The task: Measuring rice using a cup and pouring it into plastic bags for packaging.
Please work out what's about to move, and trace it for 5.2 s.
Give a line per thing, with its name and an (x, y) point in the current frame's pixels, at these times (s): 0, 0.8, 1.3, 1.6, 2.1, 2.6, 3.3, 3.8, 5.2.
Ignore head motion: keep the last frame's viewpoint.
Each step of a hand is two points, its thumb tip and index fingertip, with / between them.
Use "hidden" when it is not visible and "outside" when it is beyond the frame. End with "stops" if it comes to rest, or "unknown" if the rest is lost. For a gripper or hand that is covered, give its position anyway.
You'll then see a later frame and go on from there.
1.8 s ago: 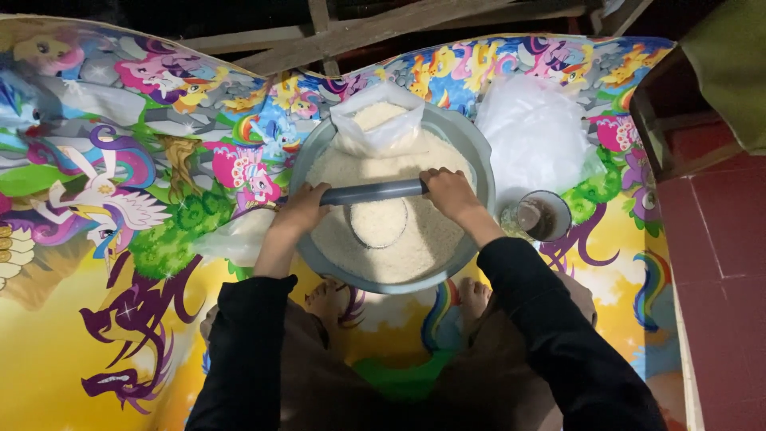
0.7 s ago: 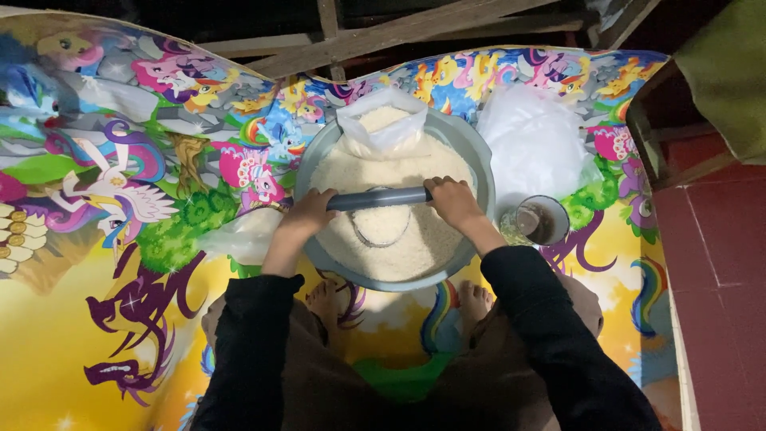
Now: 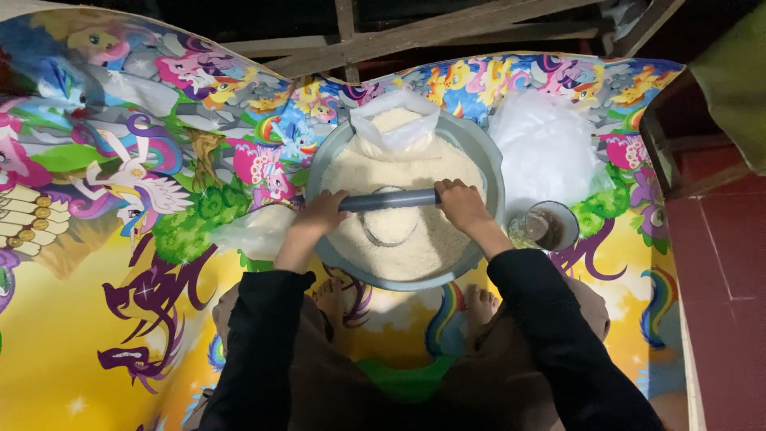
gray plastic pipe: (389, 200) (390, 201) (391, 202) (390, 202) (391, 202) (390, 204) (390, 208) (390, 211) (393, 226)
left hand: (346, 211)/(347, 195) (343, 217)/(344, 196) (344, 217)/(345, 196) (344, 217)/(346, 197) (344, 216)/(347, 199) (344, 218)/(346, 199) (347, 224)/(347, 207) (346, 229)/(347, 210) (354, 245)/(356, 220)
right hand: (439, 205)/(438, 186) (439, 203)/(438, 190) (440, 203)/(439, 190) (440, 203)/(440, 191) (441, 202)/(440, 190) (441, 204)/(440, 193) (437, 210)/(438, 193) (437, 213)/(437, 194) (434, 228)/(431, 211)

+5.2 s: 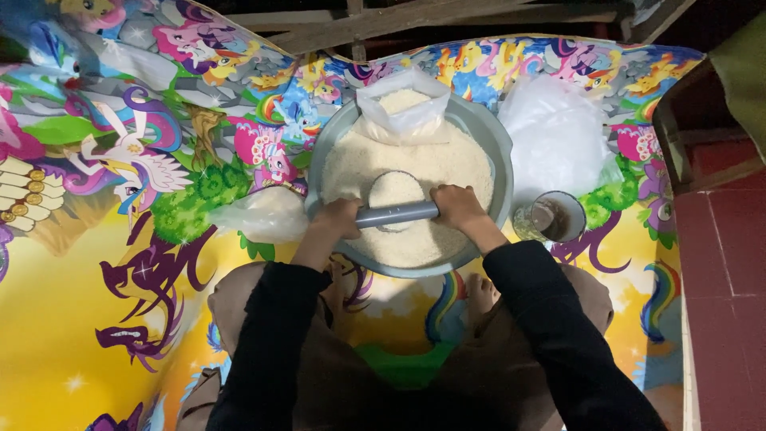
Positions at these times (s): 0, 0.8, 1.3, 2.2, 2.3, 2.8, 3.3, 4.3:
gray plastic pipe: (396, 214) (397, 221) (399, 234) (538, 205) (569, 211) (575, 254) (558, 246) (571, 244)
left hand: (356, 232)/(359, 207) (362, 239)/(356, 227) (366, 250)/(357, 245) (391, 200)/(392, 197) (395, 203)/(394, 201) (420, 212)/(419, 209) (409, 207)/(411, 207) (374, 208)/(375, 216)
right hand: (438, 218)/(435, 200) (431, 228)/(429, 213) (434, 243)/(436, 229) (552, 239)/(568, 224) (576, 247)/(599, 239) (577, 277)/(592, 273) (551, 268)/(573, 260) (421, 246)/(448, 196)

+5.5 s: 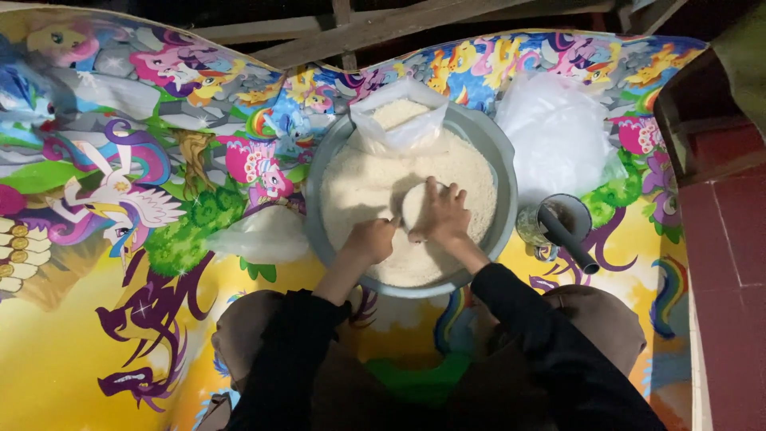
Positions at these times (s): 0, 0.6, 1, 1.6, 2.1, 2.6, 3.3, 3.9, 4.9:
metal measuring cup: (425, 210) (459, 205) stops
open plastic bag of rice: (399, 117) (399, 117) (399, 117) (400, 125) (392, 154) (380, 188) (385, 217) stops
left hand: (384, 235)/(388, 233) (379, 238)/(380, 236) (378, 238)/(379, 234) (348, 230)/(357, 216) (345, 226)/(354, 216) (324, 213)/(330, 207) (376, 211)/(347, 194) (359, 224)/(365, 202) (348, 239)/(355, 200)
right hand: (409, 239)/(432, 179) (432, 225)/(467, 173) (426, 160)/(427, 133) (406, 157)/(408, 163) (381, 190)/(384, 198) (383, 232)/(388, 242) (398, 260)/(405, 272) (411, 234)/(406, 221) (449, 223)/(452, 169)

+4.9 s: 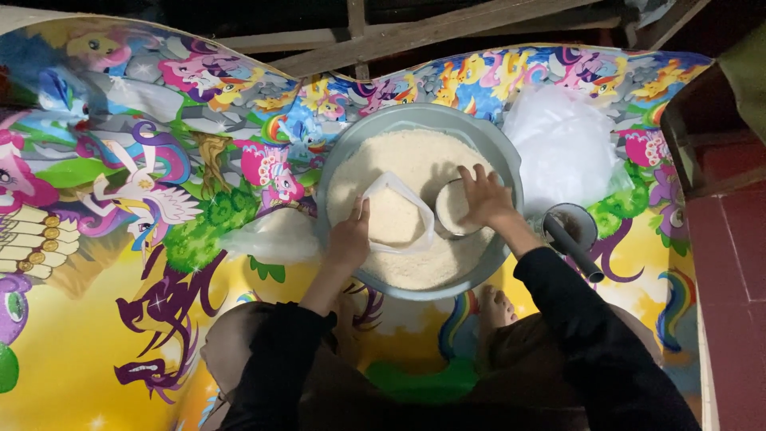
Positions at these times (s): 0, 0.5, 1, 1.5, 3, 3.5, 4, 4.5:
metal measuring cup: (461, 208) (460, 205) (483, 194) (466, 208) (446, 174) (450, 184) (436, 187) (438, 182)
left hand: (358, 236)/(366, 199) (373, 219)/(371, 186) (416, 208)/(409, 190) (433, 191)/(420, 184) (356, 186)/(348, 168) (374, 221)/(349, 192) (373, 227)/(361, 196) (370, 229)/(374, 196)
right hand: (457, 222)/(461, 170) (431, 222)/(470, 175) (452, 221)/(490, 159) (445, 246)/(467, 158) (484, 156)/(468, 161) (472, 167)/(477, 175) (447, 175)/(470, 177) (440, 170)/(474, 171)

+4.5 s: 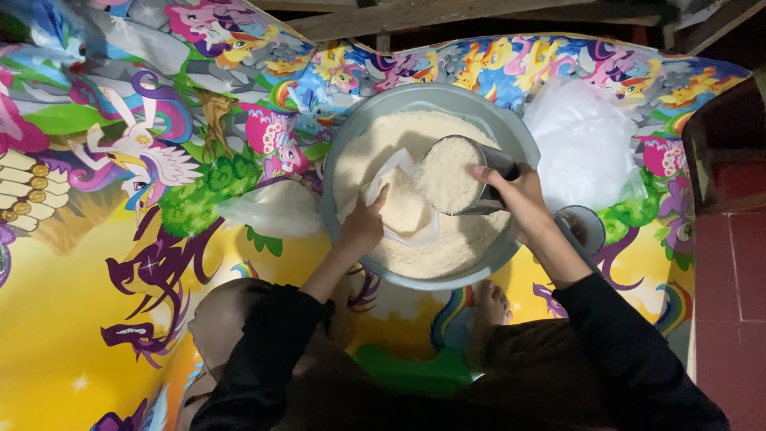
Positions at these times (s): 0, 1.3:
metal measuring cup: (463, 176) (476, 165)
right hand: (463, 162)/(494, 167) (467, 160)/(508, 149)

